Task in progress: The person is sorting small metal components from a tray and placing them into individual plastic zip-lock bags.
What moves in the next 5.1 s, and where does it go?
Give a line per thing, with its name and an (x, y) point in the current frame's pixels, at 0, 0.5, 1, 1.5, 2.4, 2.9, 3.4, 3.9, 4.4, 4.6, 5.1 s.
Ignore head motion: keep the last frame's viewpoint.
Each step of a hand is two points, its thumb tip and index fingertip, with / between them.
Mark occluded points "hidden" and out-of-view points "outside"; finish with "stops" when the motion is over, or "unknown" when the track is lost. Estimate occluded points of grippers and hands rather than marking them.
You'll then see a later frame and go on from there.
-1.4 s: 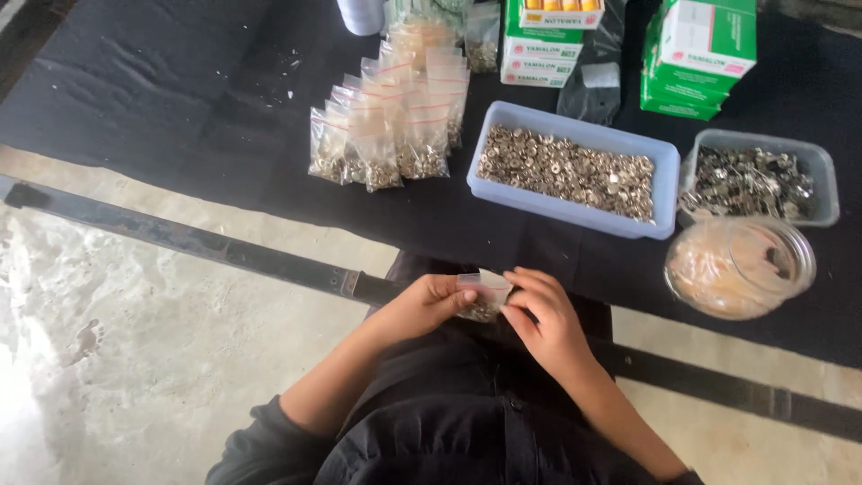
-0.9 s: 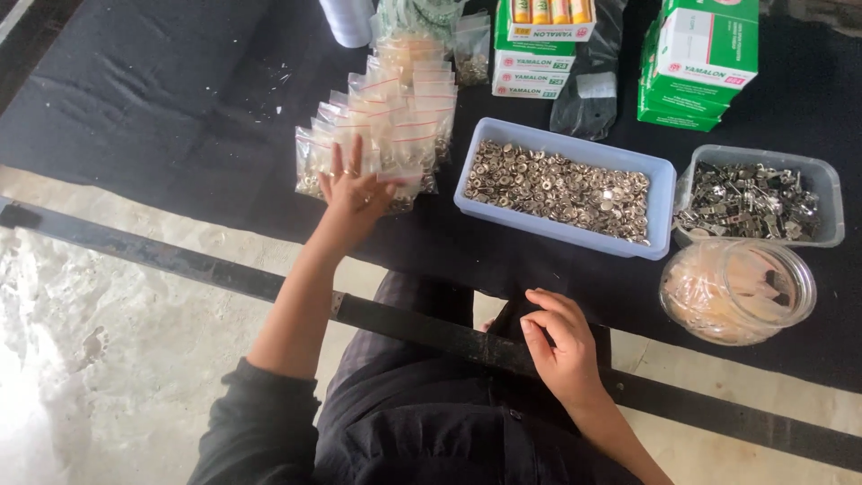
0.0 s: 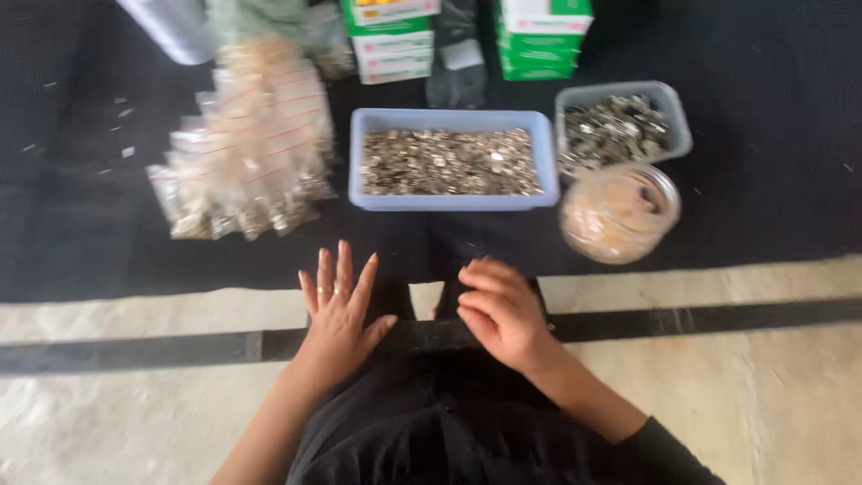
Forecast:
empty clear zip-lock bag: hidden hidden (647, 201) (672, 181) (453, 242) (421, 274) (426, 305) (432, 322) (420, 347) (419, 346) (410, 363)
left hand: (393, 324)/(374, 259) (402, 317)/(378, 258) (402, 316)/(379, 259) (416, 314)/(402, 253) (431, 246)/(465, 236) (423, 269)/(441, 256) (431, 304)/(439, 284) (447, 326)/(454, 323) (443, 322)/(451, 341) (433, 319)/(460, 329) (432, 381)/(458, 332)
right hand: (457, 305)/(458, 297) (649, 210)/(643, 216) (676, 187)/(665, 186) (724, 154)/(725, 147) (483, 261)/(476, 237) (474, 299)/(466, 294) (438, 316)/(427, 303) (446, 326)/(437, 320) (450, 330)/(432, 316) (444, 330)/(434, 318) (427, 378)/(416, 368)

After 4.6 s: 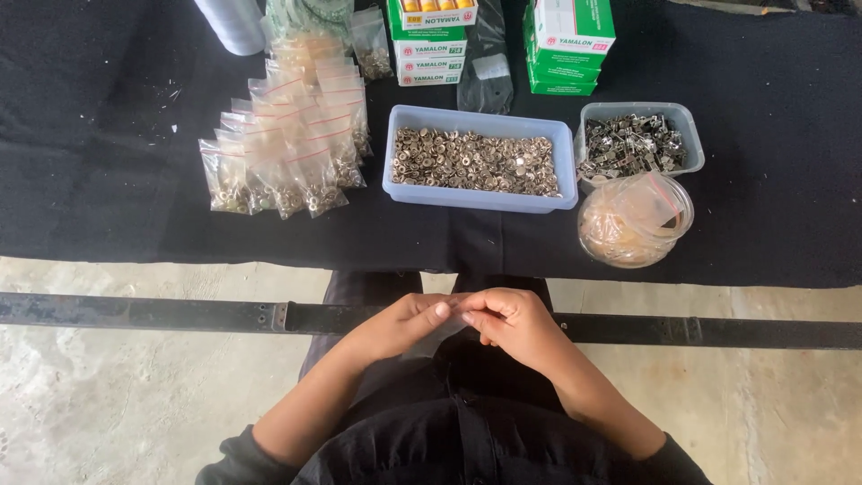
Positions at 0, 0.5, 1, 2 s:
empty clear zip-lock bag: (442, 327) (431, 344) (421, 309) (425, 312)
left hand: (461, 299)/(483, 315) (451, 362)/(477, 321) (425, 312)/(446, 283) (429, 320)/(448, 288)
right hand: (465, 316)/(455, 305) (448, 357)/(436, 350) (417, 159)/(401, 161) (451, 188)/(458, 160)

